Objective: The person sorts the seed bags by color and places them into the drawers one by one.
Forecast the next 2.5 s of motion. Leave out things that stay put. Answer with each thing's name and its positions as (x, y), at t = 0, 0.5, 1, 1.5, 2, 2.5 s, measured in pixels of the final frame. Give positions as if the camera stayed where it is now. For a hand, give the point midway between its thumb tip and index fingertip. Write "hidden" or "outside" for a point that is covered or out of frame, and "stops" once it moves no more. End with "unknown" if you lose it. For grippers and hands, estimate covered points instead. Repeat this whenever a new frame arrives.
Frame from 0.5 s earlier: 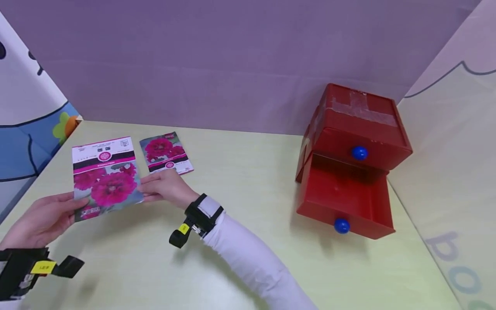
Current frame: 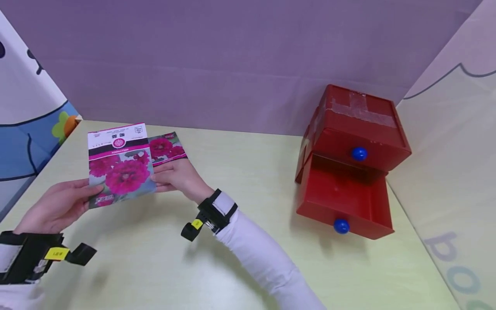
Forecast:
pink flower seed packet: (120, 164) (122, 163) (135, 157) (148, 152) (164, 147) (179, 143)
right hand: (154, 173) (153, 173) (164, 169) (176, 166) (189, 163) (203, 161)

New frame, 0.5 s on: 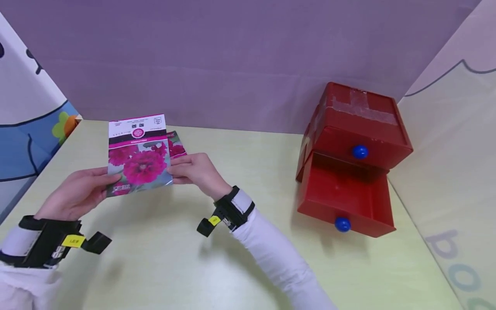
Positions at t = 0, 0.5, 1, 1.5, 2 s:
pink flower seed packet: (139, 154) (153, 149) (166, 145) (182, 140) (197, 137)
left hand: (122, 168) (135, 162) (151, 155) (164, 152) (179, 147)
right hand: (169, 166) (181, 162) (192, 161) (206, 158) (220, 156)

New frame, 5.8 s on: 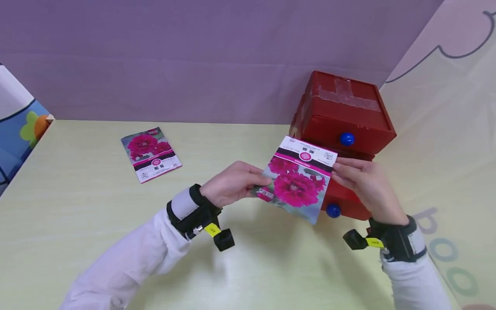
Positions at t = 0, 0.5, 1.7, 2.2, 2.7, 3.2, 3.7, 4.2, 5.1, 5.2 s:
pink flower seed packet: (298, 178) (305, 181) (317, 184) (321, 184) (324, 181) (330, 179) (334, 178) (335, 176) (331, 170) (330, 169)
left hand: (269, 179) (277, 180) (291, 181) (294, 180) (298, 177) (307, 174) (313, 173) (314, 167) stops
right hand: (328, 160) (335, 163) (374, 162) (367, 176) (360, 178) stops

